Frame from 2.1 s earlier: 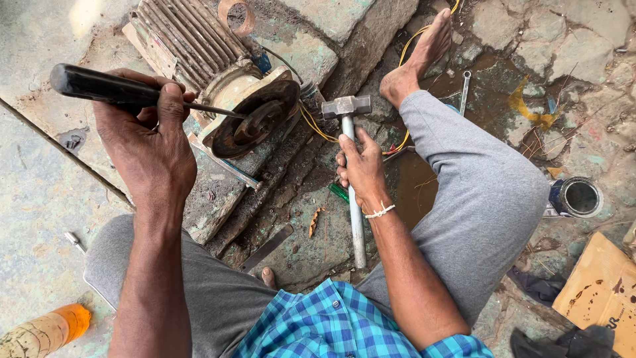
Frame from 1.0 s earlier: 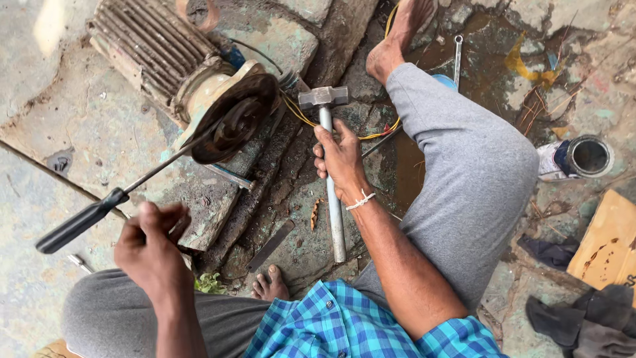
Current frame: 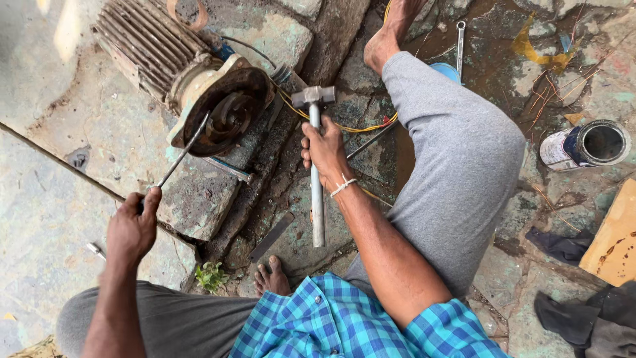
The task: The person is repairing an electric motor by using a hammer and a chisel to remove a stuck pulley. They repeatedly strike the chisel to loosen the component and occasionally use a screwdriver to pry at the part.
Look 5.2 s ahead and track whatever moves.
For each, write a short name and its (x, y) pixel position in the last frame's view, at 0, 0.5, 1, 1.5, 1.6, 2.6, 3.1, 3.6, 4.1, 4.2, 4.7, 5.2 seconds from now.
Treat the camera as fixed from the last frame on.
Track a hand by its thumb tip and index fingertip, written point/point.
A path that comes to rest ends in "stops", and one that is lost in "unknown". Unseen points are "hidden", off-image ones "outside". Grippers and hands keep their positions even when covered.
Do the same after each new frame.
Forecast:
hammer with silver metal handle: (316, 155) (312, 161) (319, 178) hidden hidden (325, 189) (325, 189) (325, 189) (325, 189) (325, 189) (326, 193) (325, 173)
long black-handled screwdriver: (167, 176) (144, 186) (146, 190) (152, 226) (159, 232) (169, 220) (173, 218) (171, 211) (177, 182) (171, 187) (180, 186) (183, 181)
left hand: (155, 187)/(151, 203) (145, 198)/(119, 216) (132, 222)/(111, 217) (145, 251)/(126, 244) (153, 254)/(135, 253) (163, 240)/(147, 235) (166, 239)/(150, 232) (160, 236)/(148, 219) (168, 199)/(148, 191) (162, 197)/(141, 190) (161, 185)/(155, 193) (168, 186)/(162, 187)
right hand: (304, 128)/(307, 129) (303, 137)/(306, 134) (307, 179)/(314, 157) (262, 110)/(269, 91) (264, 111)/(271, 92) (291, 97)/(282, 76) (288, 108)/(280, 89) (290, 105)/(281, 85) (329, 135)/(325, 130) (327, 157)/(332, 149) (327, 169)/(340, 157) (330, 123)/(337, 127)

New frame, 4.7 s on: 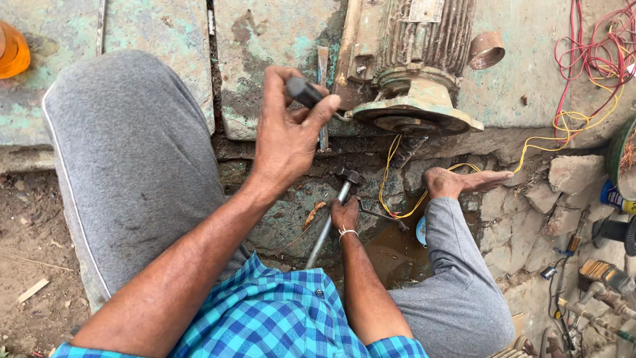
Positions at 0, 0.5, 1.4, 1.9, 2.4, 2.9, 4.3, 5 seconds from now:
hammer with silver metal handle: (332, 214) (371, 215) (441, 176) (346, 98) (340, 39) (396, 69) (328, 87) (297, 100)
left hand: (335, 96)/(305, 82) (331, 101)/(320, 89) (330, 105)/(329, 93) (333, 118)/(337, 119) (317, 141)/(304, 112) (314, 144)/(301, 117) (326, 143)/(315, 125) (315, 146)/(307, 130)
right hand: (331, 189)/(345, 194) (387, 181)/(384, 187) (440, 159)/(448, 148) (277, 119)/(242, 70) (185, 86)/(156, 32) (187, 99)/(203, 86) (216, 90)/(242, 93) (244, 115)/(265, 113)

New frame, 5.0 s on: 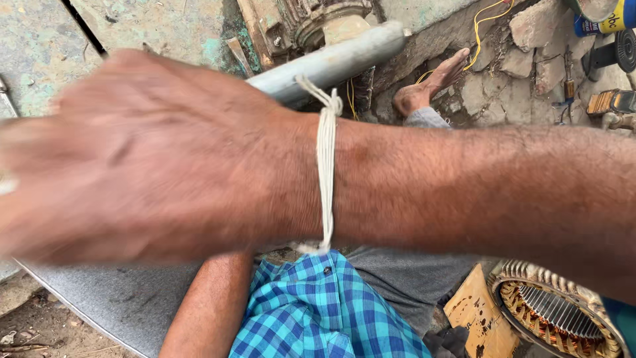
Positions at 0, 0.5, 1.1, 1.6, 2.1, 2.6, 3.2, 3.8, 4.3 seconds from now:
hammer with silver metal handle: (184, 114) (190, 110) (459, 32) (444, 126) (446, 123) (453, 104) (460, 139) (492, 137) (432, 122)
blue steel chisel: (246, 68) (246, 68) (246, 68) (246, 68) (270, 107) (298, 119) (452, 22) (395, 51) (391, 53)
left hand: (277, 132)/(263, 122) (277, 130)/(264, 121) (275, 146)/(276, 129) (247, 135)/(254, 128) (269, 144)/(282, 133) (290, 82)/(282, 86) (466, 22)/(465, 8) (380, 57)/(389, 43) (379, 59)/(388, 48)
right hand: (175, 145)/(192, 133) (154, 140)/(176, 128) (415, 33)/outside (457, 99)/(442, 90) (471, 90)/(454, 80) (476, 76)/(462, 62) (484, 111)/(473, 98) (516, 105)/(498, 108) (447, 89)/(440, 91)

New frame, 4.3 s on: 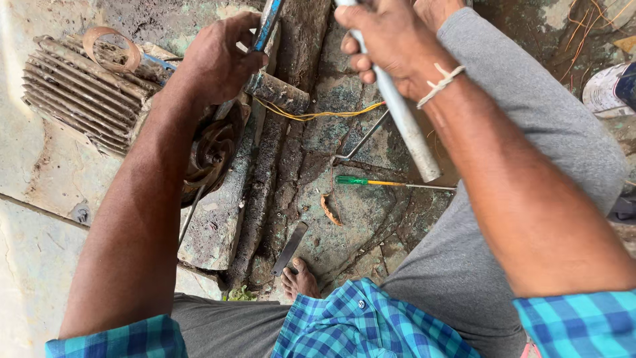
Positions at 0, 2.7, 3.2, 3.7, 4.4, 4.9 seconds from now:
hammer with silver metal handle: (373, 60) (444, 21) (431, 28) (382, 49) outside (348, 49)
blue steel chisel: (260, 42) (263, 68) (265, 66) (252, 72) stops
left hand: (262, 57)/(262, 30) (272, 83)/(265, 52) (267, 85)/(264, 52) (70, 153)/(64, 150) (260, 346)/(251, 347) outside
right hand: (349, 6)/(349, 12) (403, 1)/(396, 17) outside (346, 5)/(343, 5) outside (306, 19)/(308, 8)

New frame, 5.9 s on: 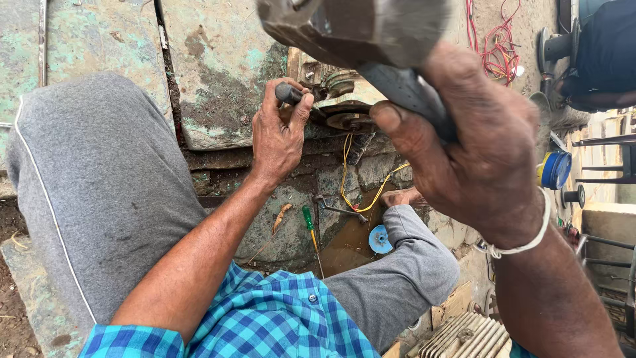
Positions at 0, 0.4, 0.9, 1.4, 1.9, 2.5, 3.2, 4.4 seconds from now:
hammer with silver metal handle: (432, 109) (368, 94) (317, 74) (400, 141) (427, 118) (354, 110) (379, 74) (382, 116)
long black-handled screwdriver: (301, 101) (294, 104) (277, 117) (306, 131) (278, 100) (284, 108) (311, 105) hidden
left hand: (310, 98)/(299, 91) (301, 104)/(297, 97) (291, 112)/(288, 109) (318, 133)/(311, 141) (271, 92)/(257, 82) (294, 106)/(283, 102) (330, 109)/(320, 97) (303, 119)/(300, 110)
right hand: (384, 118)/(429, 58) (318, 100)/(309, 34) (276, 79)/(250, 12) (353, 137)/(348, 105) (393, 115)/(394, 68) (326, 124)/(306, 60) (336, 106)/(314, 34) (315, 120)/(292, 55)

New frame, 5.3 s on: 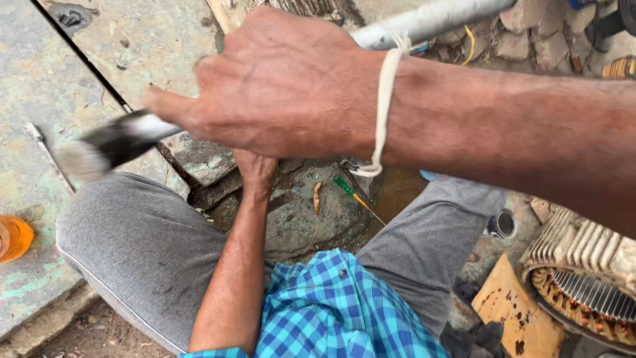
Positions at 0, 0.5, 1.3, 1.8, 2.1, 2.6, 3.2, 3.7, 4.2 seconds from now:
hammer with silver metal handle: (283, 75) (275, 65) (267, 100) (415, 44) (391, 157) (358, 186) (353, 201) (417, 152) (426, 109)
long black-handled screwdriver: hidden hidden hidden (265, 108) (270, 122) (273, 126) (263, 115) (255, 109) hidden
blue steel chisel: (417, 48) (417, 48) (417, 48) (417, 48) (417, 48) (417, 48) (417, 48) (417, 48) (388, 56)
left hand: (268, 116)/(260, 111) (269, 111)/(258, 108) (273, 118)/(266, 111) (266, 97)/(266, 97) (262, 94)/(281, 118) (268, 106)/(281, 128) (231, 123)/(262, 148) (160, 94)/(167, 93) (371, 61)/(364, 49)
right hand: (226, 113)/(158, 92) (222, 94)/(168, 74) (219, 122)/(159, 111) (401, 40)/(404, 20) (391, 130)/(387, 132) (359, 166)/(356, 175) (352, 168)/(345, 174) (432, 126)/(420, 123) (427, 82)/(427, 77)

